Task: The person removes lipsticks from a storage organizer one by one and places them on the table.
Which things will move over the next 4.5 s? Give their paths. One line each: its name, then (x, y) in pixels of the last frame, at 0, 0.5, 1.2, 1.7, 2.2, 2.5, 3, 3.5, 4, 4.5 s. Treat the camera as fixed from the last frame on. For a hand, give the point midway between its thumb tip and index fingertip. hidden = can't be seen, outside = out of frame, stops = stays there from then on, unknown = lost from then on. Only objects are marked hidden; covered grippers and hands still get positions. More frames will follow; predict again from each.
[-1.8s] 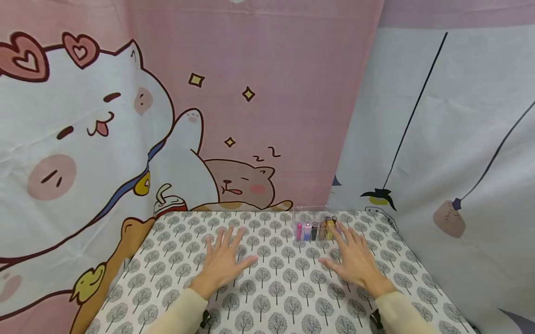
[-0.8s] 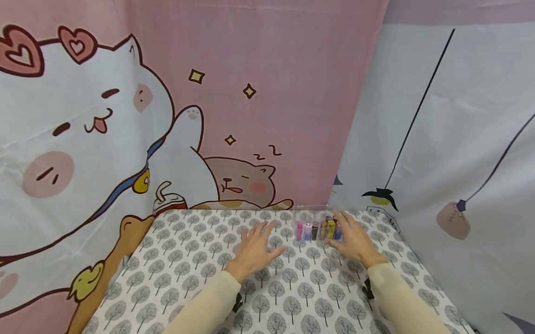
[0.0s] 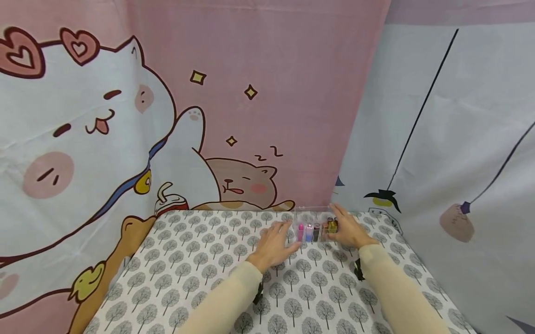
clear plastic lipstick organizer: (317, 225) (316, 226) (313, 230) (308, 236) (304, 242) (301, 246) (295, 252) (290, 258) (285, 263) (282, 267)
brown lipstick tube: (330, 221) (330, 221) (326, 228) (322, 234) (318, 240) (315, 243) (309, 249) (304, 254) (300, 259) (296, 263)
dark maroon lipstick tube: (336, 222) (336, 222) (333, 229) (329, 235) (325, 241) (323, 244) (317, 250) (312, 254) (308, 259) (304, 263)
left hand: (303, 231) (308, 230) (300, 233) (294, 238) (288, 245) (284, 249) (277, 256) (270, 260) (266, 266) (261, 270)
right hand: (334, 220) (333, 219) (331, 225) (329, 231) (323, 237) (321, 241) (315, 246) (310, 252) (307, 256) (303, 260)

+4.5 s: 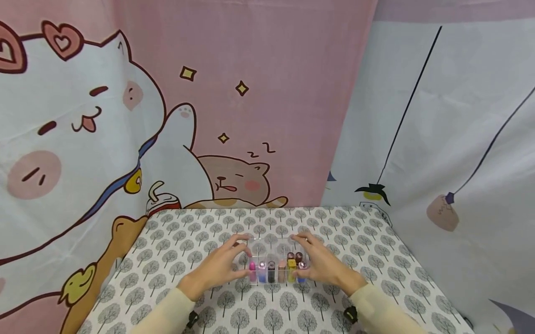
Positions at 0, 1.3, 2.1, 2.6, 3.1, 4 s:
left hand: (256, 266) (260, 260) (284, 251) (295, 253) (297, 256) (298, 259)

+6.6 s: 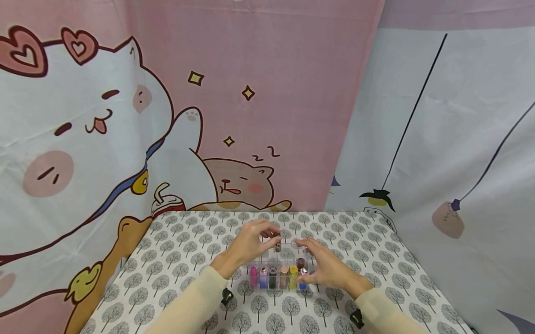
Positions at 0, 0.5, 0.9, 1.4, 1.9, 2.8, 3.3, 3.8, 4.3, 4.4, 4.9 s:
brown lipstick tube: (278, 244) (267, 239) (259, 237) (250, 234) (241, 236) (236, 249) (236, 254) stops
left hand: (286, 238) (275, 232) (267, 230) (256, 228) (248, 231) (243, 246) (244, 251) (245, 252) (244, 252) (245, 252) (246, 247)

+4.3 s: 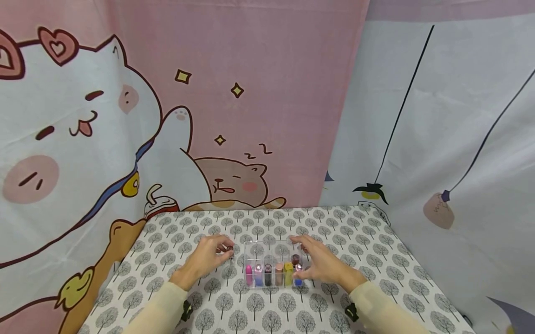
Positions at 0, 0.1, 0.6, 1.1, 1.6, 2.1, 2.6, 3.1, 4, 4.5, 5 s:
left hand: (239, 251) (239, 251) (240, 246) (246, 243) (259, 244) (273, 245) (287, 250) (299, 254) (302, 258) stops

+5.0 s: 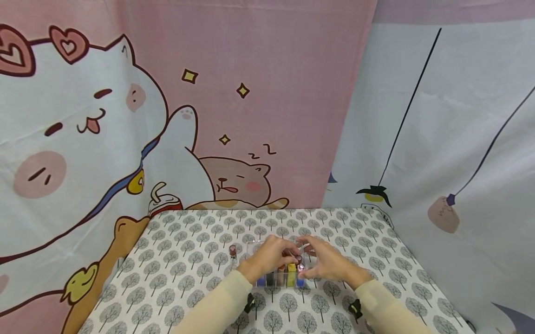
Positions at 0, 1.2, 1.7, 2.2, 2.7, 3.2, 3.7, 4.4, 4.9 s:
dark maroon lipstick tube: (298, 261) (297, 258) (297, 257) (292, 253) (284, 246) (275, 242) (263, 237) (248, 233) (235, 232)
left hand: (305, 258) (306, 255) (305, 252) (300, 247) (292, 240) (282, 237) (270, 231) (255, 227) (241, 226)

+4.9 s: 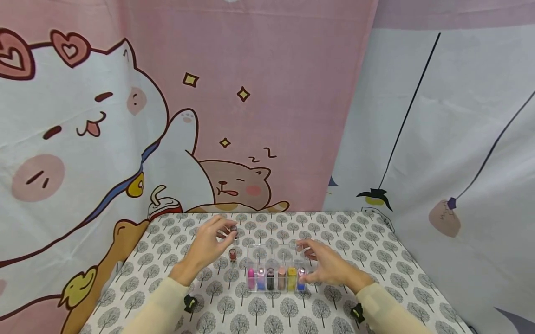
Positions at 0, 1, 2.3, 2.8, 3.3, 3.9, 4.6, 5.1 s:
dark maroon lipstick tube: (235, 236) (221, 246) (224, 256) stops
left hand: (241, 230) (227, 240) (228, 254) (229, 255) (230, 255) (232, 249) (241, 249) (247, 255)

